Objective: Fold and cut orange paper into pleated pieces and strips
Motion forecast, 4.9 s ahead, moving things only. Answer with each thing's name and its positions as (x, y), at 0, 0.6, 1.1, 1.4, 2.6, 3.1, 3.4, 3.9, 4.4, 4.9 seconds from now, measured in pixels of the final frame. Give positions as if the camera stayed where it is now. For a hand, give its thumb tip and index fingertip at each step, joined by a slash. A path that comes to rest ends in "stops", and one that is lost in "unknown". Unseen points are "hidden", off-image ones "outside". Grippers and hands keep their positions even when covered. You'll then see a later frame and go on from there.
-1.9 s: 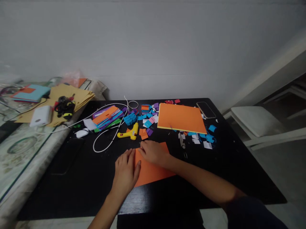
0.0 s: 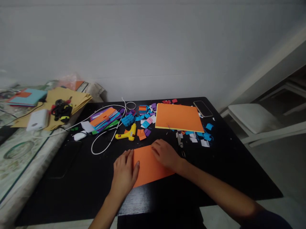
left hand: (137, 162)/(133, 151) (137, 162)/(133, 151) (145, 152)/(145, 150) (150, 143)/(148, 145) (127, 150)/(124, 157) (122, 149)/(118, 159) (122, 150)/(119, 159) stops
right hand: (153, 149)/(152, 151) (155, 153)/(151, 148) (156, 154)/(151, 148) (155, 153)/(151, 147) (156, 154)/(151, 149) (159, 163)/(153, 154) (166, 178)/(158, 161) (165, 175)/(158, 161) (161, 172)/(159, 163) (161, 170)/(159, 162)

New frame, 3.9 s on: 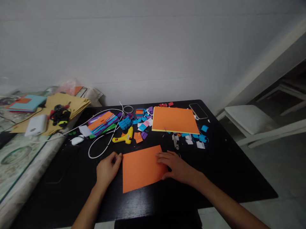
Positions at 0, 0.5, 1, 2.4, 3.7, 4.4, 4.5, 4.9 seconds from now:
orange paper sheet: (144, 167) (144, 166) (143, 165) (149, 164) (148, 182) (147, 180) (146, 179) (145, 178)
left hand: (120, 155)/(117, 163) (120, 154)/(117, 163) (121, 155)/(117, 163) (108, 158)/(131, 159) (142, 169)/(144, 156) (142, 170)/(141, 154) (141, 169)/(140, 154) (140, 168)/(140, 153)
right hand: (161, 177)/(154, 164) (157, 174)/(156, 165) (157, 173)/(155, 165) (160, 140)/(158, 143) (151, 164)/(148, 151) (150, 162)/(146, 151) (148, 162)/(144, 150) (147, 161)/(143, 150)

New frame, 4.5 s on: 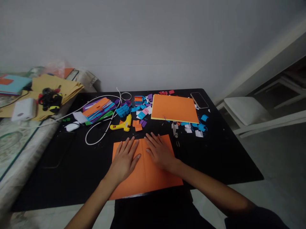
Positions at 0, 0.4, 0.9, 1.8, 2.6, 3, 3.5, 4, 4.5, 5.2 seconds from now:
orange paper sheet: (144, 164) (144, 164) (144, 164) (143, 164) (148, 167) (149, 167) (153, 167) (151, 170) (143, 174) (145, 132)
left hand: (140, 155)/(139, 141) (139, 154)/(138, 140) (136, 156)/(135, 141) (133, 165)/(129, 148) (144, 165)/(139, 147) (145, 165)/(139, 146) (137, 158)/(136, 147) (140, 158)/(137, 153) (135, 156)/(132, 152) (135, 114)/(131, 103)
right hand: (147, 149)/(143, 138) (145, 148)/(141, 137) (150, 152)/(146, 140) (153, 157)/(151, 144) (148, 162)/(148, 144) (149, 162)/(148, 144) (142, 170)/(140, 149) (142, 170)/(142, 150) (140, 174)/(140, 151) (155, 125)/(152, 123)

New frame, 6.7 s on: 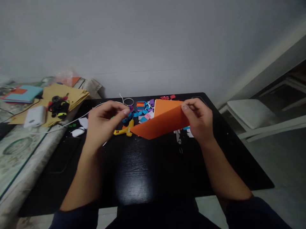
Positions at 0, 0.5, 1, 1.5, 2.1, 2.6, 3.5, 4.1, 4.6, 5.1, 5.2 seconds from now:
orange paper sheet: (162, 123) (163, 129) (176, 117) (173, 129) (169, 148) (170, 155) (165, 150) stops
left hand: (131, 110)/(129, 110) (156, 126)/(157, 129) (141, 117)/(140, 121) (132, 112)/(127, 127) (159, 128)/(160, 128) (168, 141)/(169, 133) (167, 151)/(169, 124) (166, 142)/(164, 125) (165, 136)/(161, 124) stops
right hand: (182, 105)/(181, 108) (172, 113)/(170, 116) (208, 93)/(205, 96) unknown

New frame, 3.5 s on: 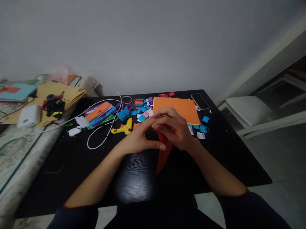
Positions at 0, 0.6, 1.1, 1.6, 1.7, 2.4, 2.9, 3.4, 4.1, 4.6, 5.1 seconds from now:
orange paper sheet: (164, 148) (165, 150) (163, 149) (164, 149) (164, 149) (162, 149) (162, 151) (164, 153) (160, 146) (160, 132) (157, 140)
left hand: (166, 149)/(168, 122) (165, 140)/(163, 123) (164, 135)/(160, 122) (162, 133)/(160, 121) (163, 134)/(160, 121) (163, 135)/(161, 123) (159, 134)/(159, 125) (159, 135)/(159, 128) (155, 130)/(153, 127) (149, 123)/(150, 116) (146, 121)/(144, 126)
right hand: (156, 126)/(154, 128) (157, 122)/(154, 124) (159, 120)/(157, 119) (160, 123)/(157, 118) (160, 123)/(158, 119) (158, 125)/(158, 123) (165, 128)/(164, 127) (169, 128)/(166, 129) (166, 122)/(163, 125) (165, 115)/(165, 116) (166, 114)/(165, 114)

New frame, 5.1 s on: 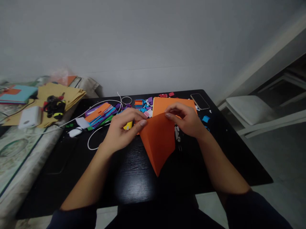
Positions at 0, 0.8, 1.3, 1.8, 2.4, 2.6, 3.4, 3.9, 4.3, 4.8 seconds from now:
orange paper sheet: (157, 140) (154, 155) (154, 157) (155, 165) (156, 164) (156, 163) (156, 171) (150, 169) stops
left hand: (145, 121)/(144, 126) (151, 129)/(150, 133) (152, 129)/(151, 133) (151, 126)/(148, 131) (151, 125)/(149, 130) (151, 125)/(149, 130) (141, 167)/(140, 153) (137, 165)/(135, 151) stops
right hand: (165, 114)/(165, 114) (155, 129)/(156, 132) (156, 129)/(156, 132) (155, 125)/(155, 129) (155, 124)/(155, 128) (155, 124)/(155, 128) (158, 158)/(154, 147) (153, 155)/(149, 145) stops

